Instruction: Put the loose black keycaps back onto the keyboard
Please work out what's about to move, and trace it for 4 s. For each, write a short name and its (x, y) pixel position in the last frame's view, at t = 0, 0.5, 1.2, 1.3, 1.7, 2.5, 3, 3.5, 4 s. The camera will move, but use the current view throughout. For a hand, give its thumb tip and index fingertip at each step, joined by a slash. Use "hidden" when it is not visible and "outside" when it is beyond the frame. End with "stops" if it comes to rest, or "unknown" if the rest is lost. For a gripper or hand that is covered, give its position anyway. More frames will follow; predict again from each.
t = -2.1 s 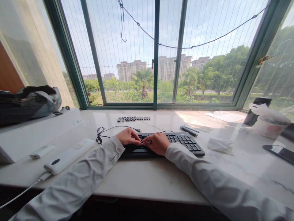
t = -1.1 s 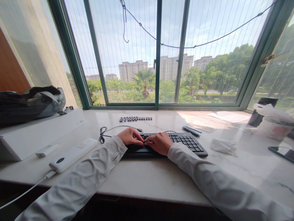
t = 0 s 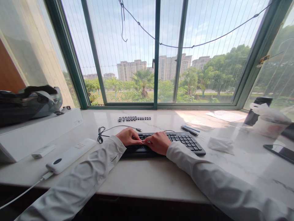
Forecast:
left hand: (143, 144)/(141, 143) (143, 144)/(139, 145) (143, 144)/(137, 146) (143, 144)/(138, 146) (142, 143)/(141, 141) (142, 143)/(131, 147) (142, 143)/(133, 147) (141, 140)/(136, 144) (141, 140)/(135, 145)
right hand: (144, 143)/(145, 143) (144, 145)/(150, 147) (144, 146)/(149, 147) (143, 146)/(149, 147) (144, 146)/(149, 147) (144, 144)/(149, 147) (144, 147)/(148, 147) stops

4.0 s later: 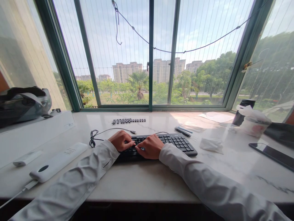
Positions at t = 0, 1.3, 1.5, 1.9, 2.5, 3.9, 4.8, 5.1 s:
black keycap: hidden hidden hidden hidden hidden hidden (137, 113) (138, 126)
left hand: (135, 142)/(129, 147) (134, 141)/(132, 145) (134, 140)/(132, 145) (134, 140)/(131, 145) (131, 135)/(130, 139) unknown
right hand: (137, 147)/(141, 149) (141, 141)/(144, 144) (141, 141)/(142, 142) (138, 145)/(140, 147) (138, 146)/(141, 147) (142, 140)/(146, 144) (144, 135)/(146, 138) (143, 134)/(146, 129)

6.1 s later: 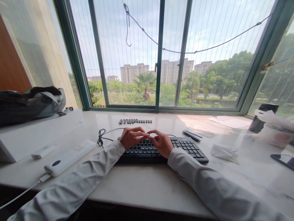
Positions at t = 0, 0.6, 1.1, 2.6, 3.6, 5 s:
black keycap: (148, 136) (147, 134) (146, 141) (140, 149) (140, 149) hidden
left hand: (147, 138)/(149, 136) (146, 138)/(148, 133) (145, 143)/(145, 140) (139, 150)/(139, 147) (140, 149)/(137, 147) (122, 130)/(116, 132)
right hand: (148, 137)/(148, 135) (149, 136)/(148, 133) (147, 141)/(147, 140) (144, 150)/(141, 149) (142, 151)/(146, 152) (142, 162)/(143, 141)

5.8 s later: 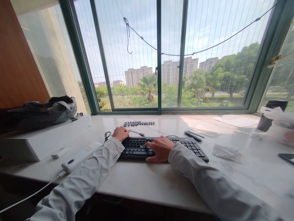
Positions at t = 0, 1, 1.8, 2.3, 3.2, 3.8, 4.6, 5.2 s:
black keycap: hidden hidden hidden hidden (147, 136) (141, 146) stops
left hand: (131, 130)/(128, 136) (132, 134)/(129, 140) (137, 126)/(136, 125) (140, 124)/(139, 124) (147, 136)/(148, 134) (140, 149)/(143, 144) stops

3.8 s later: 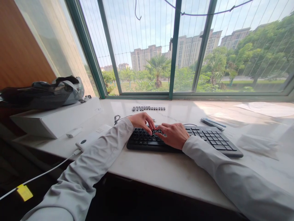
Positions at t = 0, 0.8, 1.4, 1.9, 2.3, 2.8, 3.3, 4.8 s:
left hand: (152, 135)/(155, 130) (153, 132)/(155, 129) (152, 134)/(155, 131) (151, 136)/(155, 133) (151, 137)/(155, 134) (151, 138)/(154, 134) (151, 139)/(149, 129) (137, 115)/(137, 115)
right hand: (156, 133)/(157, 129) (156, 133)/(156, 131) (155, 135)/(154, 133) (154, 134)/(155, 134) (156, 137)/(155, 138) (156, 138)/(160, 141) (155, 138)/(162, 142) (158, 133)/(164, 137)

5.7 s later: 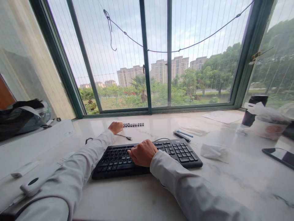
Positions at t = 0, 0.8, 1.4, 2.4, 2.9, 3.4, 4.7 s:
black keycap: hidden (133, 135) (134, 138) (130, 144) (131, 142) (134, 142) (121, 158)
left hand: (124, 128)/(123, 129) (131, 137)/(133, 136) (132, 140)/(134, 138) (131, 147)/(131, 142) (132, 148)/(132, 140) (132, 143)/(135, 140) (119, 160)/(122, 155)
right hand: (129, 151)/(135, 154) (135, 139)/(139, 137) (134, 142)/(133, 139) (132, 145)/(133, 142) (132, 145)/(134, 144) (134, 143)/(136, 142) (132, 150)/(134, 149)

